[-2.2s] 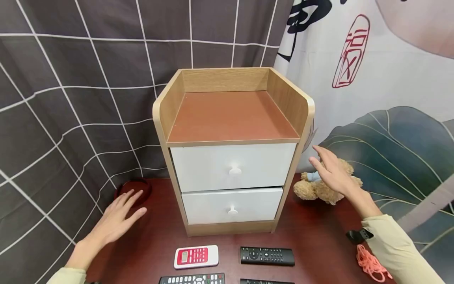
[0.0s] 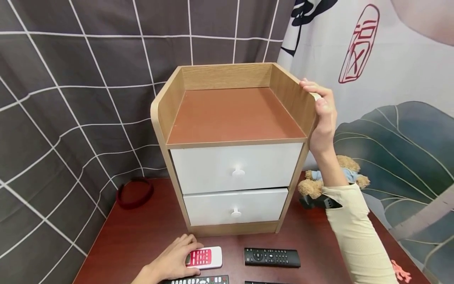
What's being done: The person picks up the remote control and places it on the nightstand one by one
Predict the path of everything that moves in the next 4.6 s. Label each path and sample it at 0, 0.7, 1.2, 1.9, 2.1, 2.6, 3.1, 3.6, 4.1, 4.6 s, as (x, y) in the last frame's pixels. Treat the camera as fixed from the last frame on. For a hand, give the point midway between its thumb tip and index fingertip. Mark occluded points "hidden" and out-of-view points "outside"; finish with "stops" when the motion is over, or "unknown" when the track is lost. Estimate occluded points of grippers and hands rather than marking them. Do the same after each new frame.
white and red remote control: (201, 258) (201, 258) (197, 258) (203, 255) (204, 248) (204, 237) (206, 229) (244, 201) (205, 124) (204, 126)
left hand: (205, 264) (205, 262) (190, 264) (191, 268) (194, 263) (194, 254) (194, 251) (223, 221) (198, 144) (214, 140)

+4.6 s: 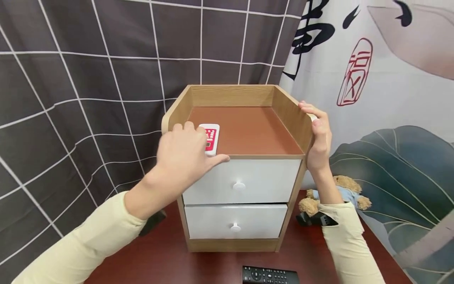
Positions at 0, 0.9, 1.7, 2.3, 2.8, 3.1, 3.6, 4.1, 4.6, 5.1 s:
black remote with small buttons: (270, 276) (270, 276) (270, 276) (270, 276) (270, 276) (272, 275) (271, 271) (275, 274) (261, 255) (246, 214)
left hand: (217, 153) (224, 152) (243, 257) (256, 268) (261, 277) (262, 279) (261, 281) (269, 281) (253, 269) (234, 229)

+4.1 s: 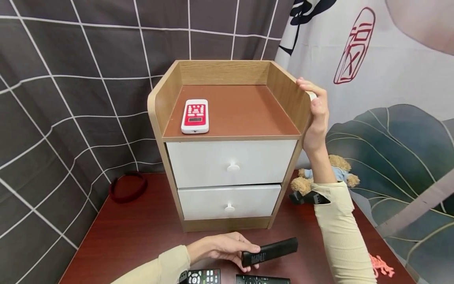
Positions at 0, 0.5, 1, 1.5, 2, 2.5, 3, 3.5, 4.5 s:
black remote with small buttons: (270, 252) (257, 236) (243, 196) (244, 144) (244, 101) (239, 105) (234, 109) (229, 113) (229, 113)
left hand: (263, 257) (248, 247) (229, 211) (233, 158) (238, 114) (242, 117) (250, 107) (277, 158) (253, 274)

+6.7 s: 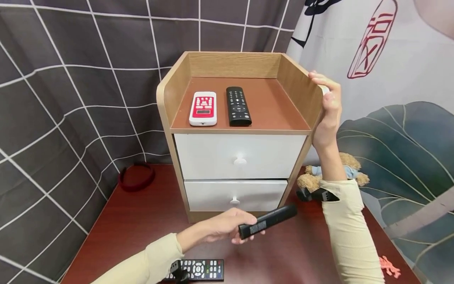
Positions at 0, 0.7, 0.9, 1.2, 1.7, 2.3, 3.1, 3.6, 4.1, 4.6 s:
black remote with green button: (268, 221) (259, 185) (259, 173) (271, 145) (276, 92) hidden hidden hidden hidden (263, 107)
left hand: (263, 230) (251, 198) (250, 188) (257, 166) (273, 106) (278, 104) (280, 109) (288, 96) (304, 103) (310, 169)

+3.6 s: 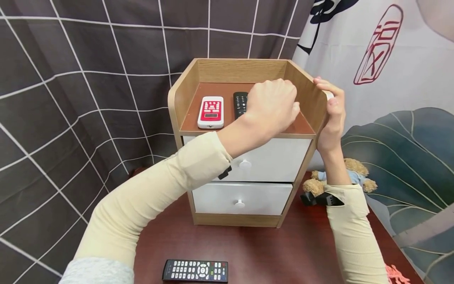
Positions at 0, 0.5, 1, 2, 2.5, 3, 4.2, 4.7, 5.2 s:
large black remote with white buttons: (196, 271) (196, 271) (196, 271) (196, 271) (196, 271) (196, 271) (227, 259) (237, 244) (252, 212)
left hand: (293, 101) (309, 107) (314, 172) (234, 255) (210, 270) (188, 274) (214, 272) (228, 259) (240, 231)

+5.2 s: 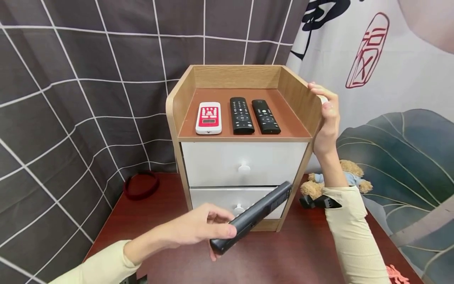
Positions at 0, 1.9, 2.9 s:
large black remote with white buttons: (252, 216) (295, 127) (296, 123)
left hand: (241, 236) (312, 114) unknown

